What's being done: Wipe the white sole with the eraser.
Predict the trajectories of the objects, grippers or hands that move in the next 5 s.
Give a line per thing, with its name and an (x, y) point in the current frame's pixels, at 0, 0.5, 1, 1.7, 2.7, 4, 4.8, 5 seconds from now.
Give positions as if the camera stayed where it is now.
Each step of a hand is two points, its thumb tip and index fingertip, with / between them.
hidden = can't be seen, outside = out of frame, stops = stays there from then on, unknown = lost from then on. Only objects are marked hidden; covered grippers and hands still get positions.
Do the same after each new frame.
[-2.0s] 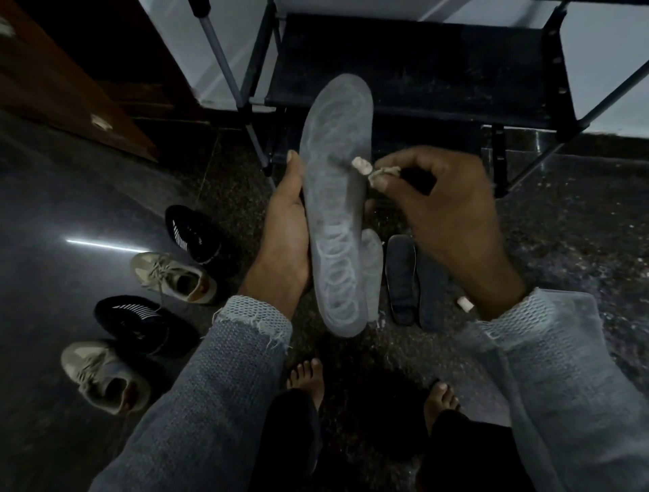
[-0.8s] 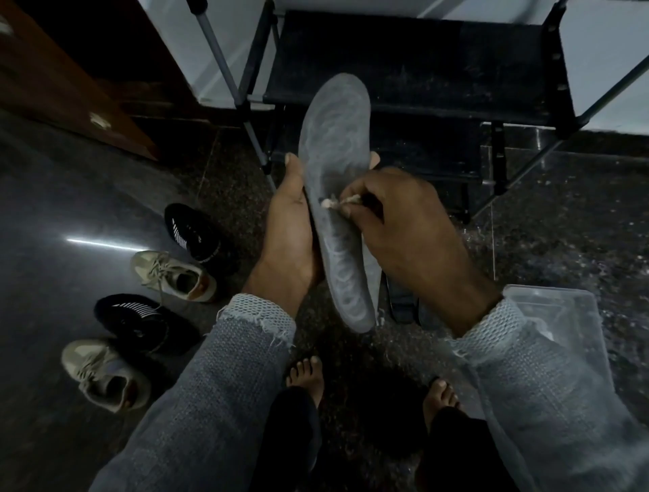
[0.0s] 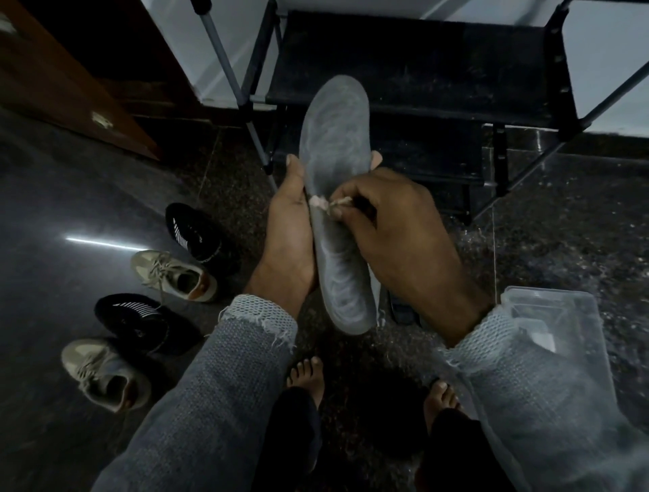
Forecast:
light grey insole: (337, 201) (346, 208) (337, 205) (335, 181) (370, 188) (371, 195) (352, 166) (344, 157)
small crumpled whitish eraser wad: (326, 204) (341, 194) (325, 213) (349, 201) (375, 177) (372, 184) (367, 167) (348, 195)
left hand: (301, 156)/(374, 166) (307, 165)/(377, 173) (300, 159)/(363, 166) (299, 151)/(371, 160) (345, 168)/(404, 183) (351, 171)/(400, 180) (326, 156)/(387, 167) (318, 155)/(387, 161)
right hand: (335, 205)/(333, 208) (350, 197)/(347, 200) (332, 211)/(328, 209) (359, 206)/(355, 209) (380, 172)/(384, 178) (375, 185)/(376, 188) (373, 172)/(372, 172) (359, 198)/(358, 202)

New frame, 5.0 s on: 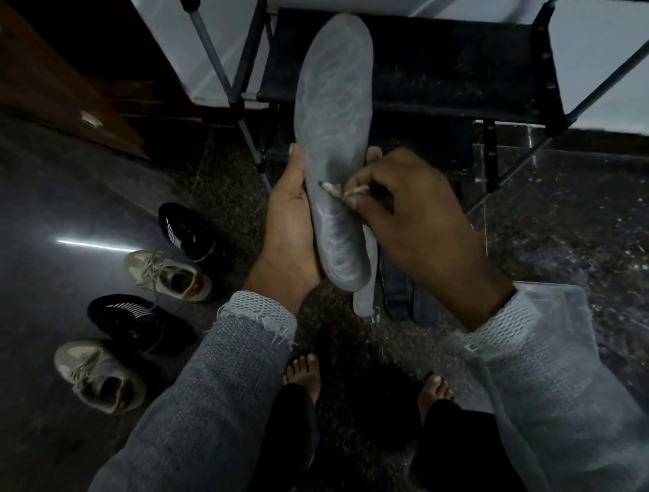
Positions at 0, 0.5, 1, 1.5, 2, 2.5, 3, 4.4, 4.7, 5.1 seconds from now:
light grey insole: (334, 152) (339, 158) (340, 167) (333, 167) (325, 169) (317, 166) (337, 159) (337, 165) (347, 170) (348, 169)
small crumpled whitish eraser wad: (339, 191) (335, 198) (319, 198) (314, 209) (314, 236) (307, 247) (348, 187) (326, 233) (343, 215) (346, 208)
left hand: (309, 151)/(377, 156) (308, 152)/(380, 158) (317, 154)/(373, 157) (310, 154)/(365, 160) (303, 153)/(362, 152) (296, 152)/(351, 152) (314, 152)/(381, 163) (311, 156)/(379, 166) (322, 159)/(384, 169) (323, 159)/(385, 169)
right hand: (350, 193)/(349, 197) (344, 197)/(342, 201) (329, 202)/(323, 203) (323, 213)/(317, 215) (321, 233)/(317, 235) (319, 245)/(313, 247) (358, 189)/(354, 185) (332, 234)/(328, 236) (350, 216)/(348, 217) (354, 208)/(353, 211)

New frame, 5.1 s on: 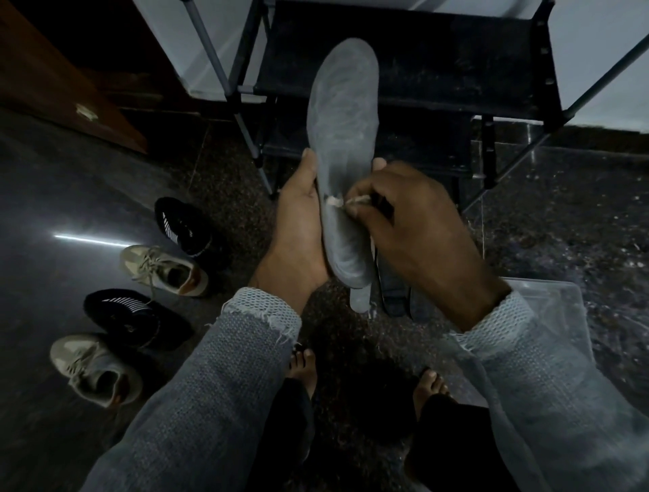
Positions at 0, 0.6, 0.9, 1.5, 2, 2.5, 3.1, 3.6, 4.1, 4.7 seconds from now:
light grey insole: (344, 162) (319, 153) (326, 157) (330, 124) (314, 126) (319, 126) (326, 129) (318, 132) (309, 133) (326, 134)
small crumpled whitish eraser wad: (341, 202) (330, 240) (336, 216) (345, 199) (324, 222) (326, 225) (327, 206) (312, 221) (310, 230) (321, 216)
left hand: (318, 153)/(380, 163) (288, 150)/(349, 153) (295, 151)/(358, 158) (300, 144)/(380, 156) (292, 147)/(367, 154) (287, 147)/(356, 151) (299, 147)/(376, 150) (296, 145)/(363, 152) (292, 145)/(355, 152) (305, 152)/(376, 162)
right hand: (349, 202)/(349, 205) (338, 241)/(336, 242) (345, 217)/(345, 220) (354, 202)/(350, 203) (333, 223)/(333, 229) (331, 223)/(335, 230) (332, 205)/(334, 213) (320, 223)/(316, 225) (320, 226)/(318, 231) (327, 214)/(325, 217)

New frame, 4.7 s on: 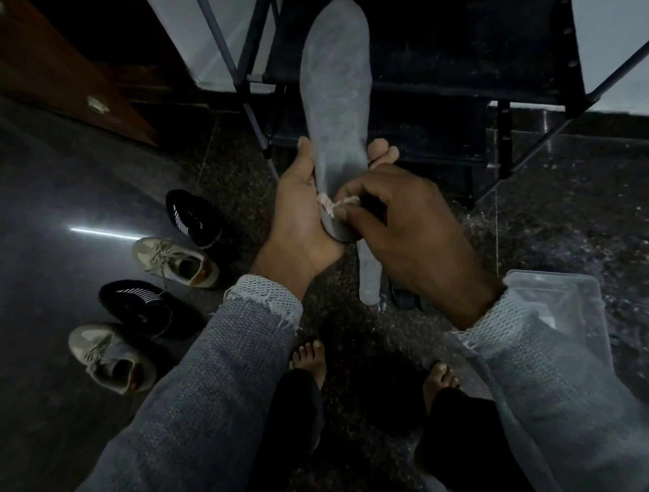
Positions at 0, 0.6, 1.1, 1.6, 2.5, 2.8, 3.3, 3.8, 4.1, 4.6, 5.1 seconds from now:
light grey insole: (338, 120) (352, 124) (351, 115) (339, 152) (352, 151) (324, 195) (347, 230) (361, 237) (354, 237) stops
small crumpled whitish eraser wad: (332, 205) (337, 183) (356, 175) (329, 210) (360, 179) (334, 216) (352, 179) (364, 172) (355, 196) (334, 208) (322, 189)
left hand: (316, 139)/(389, 149) (327, 144)/(390, 156) (321, 140)/(390, 151) (304, 133)/(379, 155) (329, 143)/(392, 148) (282, 128)/(360, 140) (318, 142)/(379, 155) (337, 146)/(395, 163) (330, 147)/(387, 161) (328, 146)/(389, 159) (321, 146)/(377, 172)
right hand: (338, 203)/(336, 206) (345, 181)/(341, 183) (363, 180)/(358, 181) (339, 200)/(343, 206) (368, 182)/(366, 186) (340, 218)/(338, 223) (360, 177)/(366, 177) (360, 164)/(375, 172) (359, 188)/(364, 200) (337, 211)/(338, 215) (330, 189)/(326, 191)

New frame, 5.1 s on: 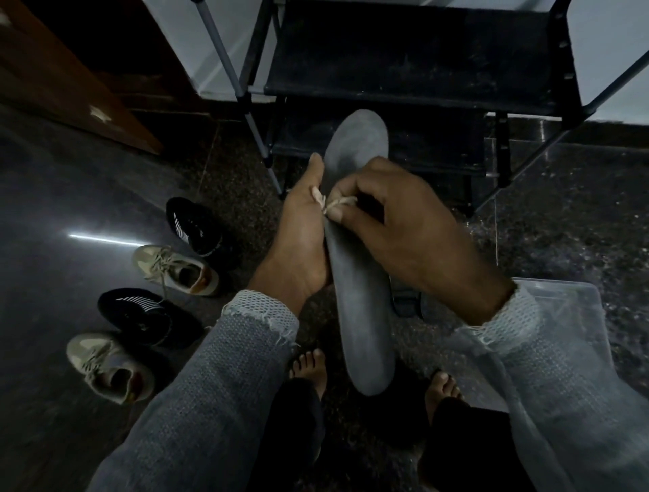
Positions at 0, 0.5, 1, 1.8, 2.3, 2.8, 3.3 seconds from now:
light grey insole: (357, 251) (353, 242) (356, 242) (369, 253) (367, 258) (365, 257) (395, 204)
small crumpled whitish eraser wad: (324, 202) (320, 199) (350, 185) (355, 162) (348, 157) (398, 121) (475, 92)
left hand: (324, 159)/(379, 185) (319, 156)/(382, 171) (318, 156)/(373, 167) (344, 163)/(400, 174) (343, 168)/(386, 174) (349, 167)/(397, 183) (362, 178)/(404, 196)
right hand: (332, 202)/(328, 203) (330, 202)/(326, 205) (354, 182)/(359, 187) (361, 159)/(361, 162) (353, 162)/(350, 163) (406, 123)/(402, 133) (485, 98)/(477, 107)

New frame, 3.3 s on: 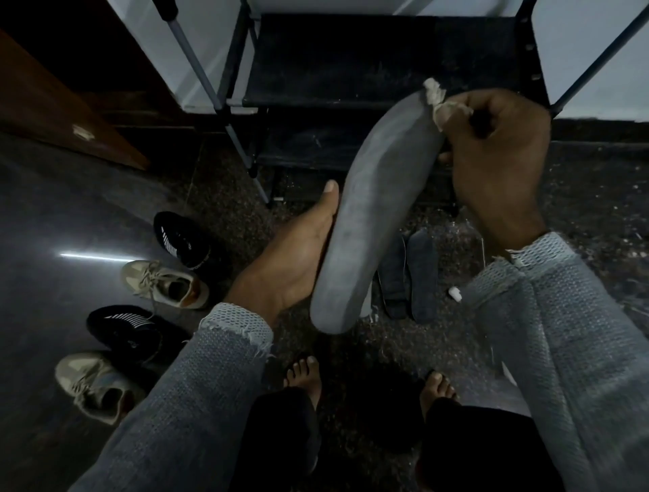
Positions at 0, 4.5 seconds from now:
light grey insole: (369, 208) (315, 266)
small crumpled whitish eraser wad: (437, 97) (339, 289)
left hand: (334, 185)/(378, 200) (313, 371)/(314, 379)
right hand: (446, 103)/(440, 111) (343, 289)/(342, 290)

